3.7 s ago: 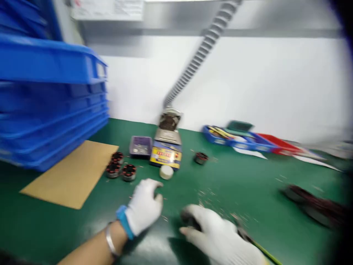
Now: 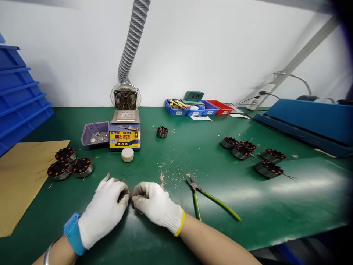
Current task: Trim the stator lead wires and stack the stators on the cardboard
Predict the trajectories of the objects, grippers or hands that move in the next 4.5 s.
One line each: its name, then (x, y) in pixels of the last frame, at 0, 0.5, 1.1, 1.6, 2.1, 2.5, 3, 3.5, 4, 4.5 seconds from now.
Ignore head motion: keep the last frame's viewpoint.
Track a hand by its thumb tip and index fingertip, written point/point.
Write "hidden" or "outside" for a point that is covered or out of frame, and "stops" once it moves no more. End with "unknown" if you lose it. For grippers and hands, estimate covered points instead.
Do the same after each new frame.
green-handled cutting pliers: (204, 196) (204, 196) (204, 196) (204, 196) (204, 196) (204, 196) (204, 196) (204, 196) (204, 196) (206, 207)
left hand: (126, 192)/(128, 197) (128, 192)/(128, 197) (128, 194)/(129, 199) (126, 195)/(127, 200) (126, 196)/(127, 202) (125, 198)/(127, 204) (125, 197)/(127, 202) (124, 198)/(126, 204) (124, 196)/(124, 199) (123, 197)/(124, 197)
right hand: (136, 200)/(132, 199) (136, 199)/(132, 192) (134, 199)/(132, 202) (135, 201)/(131, 196) (135, 203)/(131, 195) (135, 200)/(131, 205) (134, 201)/(130, 202) (135, 204)/(134, 200) (191, 197)/(193, 183) (211, 227)/(207, 192)

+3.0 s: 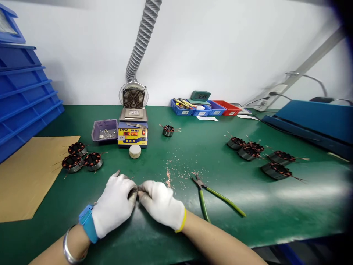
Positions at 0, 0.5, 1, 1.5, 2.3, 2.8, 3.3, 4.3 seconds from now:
green-handled cutting pliers: (208, 194) (208, 194) (208, 194) (213, 201) (213, 199) (215, 193) (156, 225) (153, 219)
right hand: (142, 194)/(138, 195) (143, 197)/(141, 194) (197, 192)/(199, 179) (216, 222)/(212, 189) (219, 220)/(217, 191) (209, 204)/(208, 180) (140, 237)/(137, 206) (139, 228)/(139, 214)

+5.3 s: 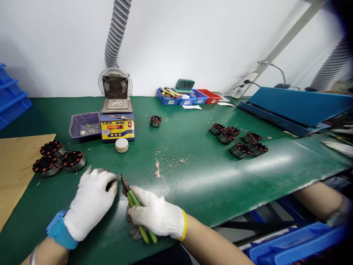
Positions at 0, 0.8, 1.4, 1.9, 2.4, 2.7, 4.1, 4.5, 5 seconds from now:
green-handled cutting pliers: (136, 206) (138, 209) (138, 208) (147, 202) (186, 199) (165, 211) (213, 178) stops
copper-wound black stator: (108, 187) (107, 187) (108, 188) (102, 205) (109, 201) (114, 197) (70, 146) stops
copper-wound black stator: (156, 121) (156, 121) (156, 121) (156, 121) (156, 121) (156, 121) (156, 121) (154, 122) (123, 208)
left hand: (114, 180)/(117, 181) (113, 182)/(114, 186) (115, 182)/(117, 185) (98, 173)/(95, 171) (105, 196)/(116, 188) (119, 191)/(116, 175) (119, 182)/(117, 170) (145, 201)/(143, 173) (97, 153)/(96, 141)
right hand: (131, 219)/(125, 204) (134, 220)/(131, 207) (136, 221)/(129, 206) (140, 211)/(135, 193) (182, 201)/(172, 185) (163, 219)/(153, 201) (159, 139)/(160, 123) (151, 126)/(156, 123) (123, 224)/(125, 206)

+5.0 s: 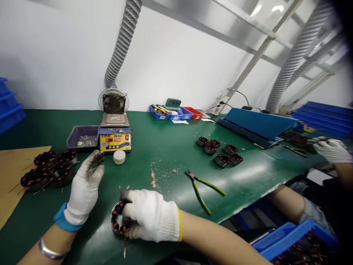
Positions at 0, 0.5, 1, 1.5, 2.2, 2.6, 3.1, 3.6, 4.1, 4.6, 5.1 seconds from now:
copper-wound black stator: (124, 219) (113, 215) (120, 210) (121, 214) (122, 207) (123, 207) (124, 208) (124, 209) (124, 215) (123, 215) (122, 220)
left hand: (103, 163)/(99, 152) (121, 205)/(102, 207) (118, 189)/(114, 179) (124, 213)/(124, 212) (129, 208)/(127, 213) (131, 205)/(128, 212) (134, 206)/(129, 215) (133, 206)/(130, 214) (132, 206)/(129, 218) (131, 208)/(129, 218) (122, 232)/(129, 217)
right hand: (124, 235)/(126, 216) (140, 249)/(138, 201) (134, 243)/(138, 195) (140, 209)/(140, 211) (136, 207)/(135, 206) (138, 206)/(136, 204) (138, 202)/(137, 205) (136, 206)/(137, 206) (134, 206)/(137, 217) (134, 211)/(137, 218) (144, 220)/(144, 218)

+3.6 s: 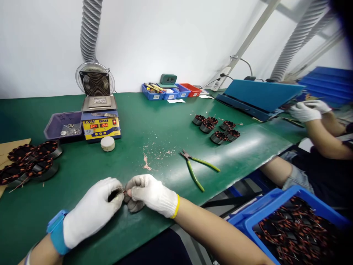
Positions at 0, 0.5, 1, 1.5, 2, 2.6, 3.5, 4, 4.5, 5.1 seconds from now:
copper-wound black stator: (113, 197) (113, 202) (112, 202) (112, 207) (116, 201) (122, 227) (121, 229) (120, 210) (120, 212) (116, 201)
left hand: (122, 193)/(119, 200) (120, 194)/(118, 205) (120, 195)/(119, 205) (111, 219)/(119, 203) (111, 196)/(126, 182) unknown
right hand: (123, 193)/(126, 192) (124, 193)/(126, 204) (123, 198)/(126, 204) (135, 204)/(135, 202) (146, 178)/(136, 205) (148, 225)/(146, 218) (148, 223)/(146, 216) (139, 199)/(142, 207) (149, 186)/(143, 203) (162, 186)/(161, 169)

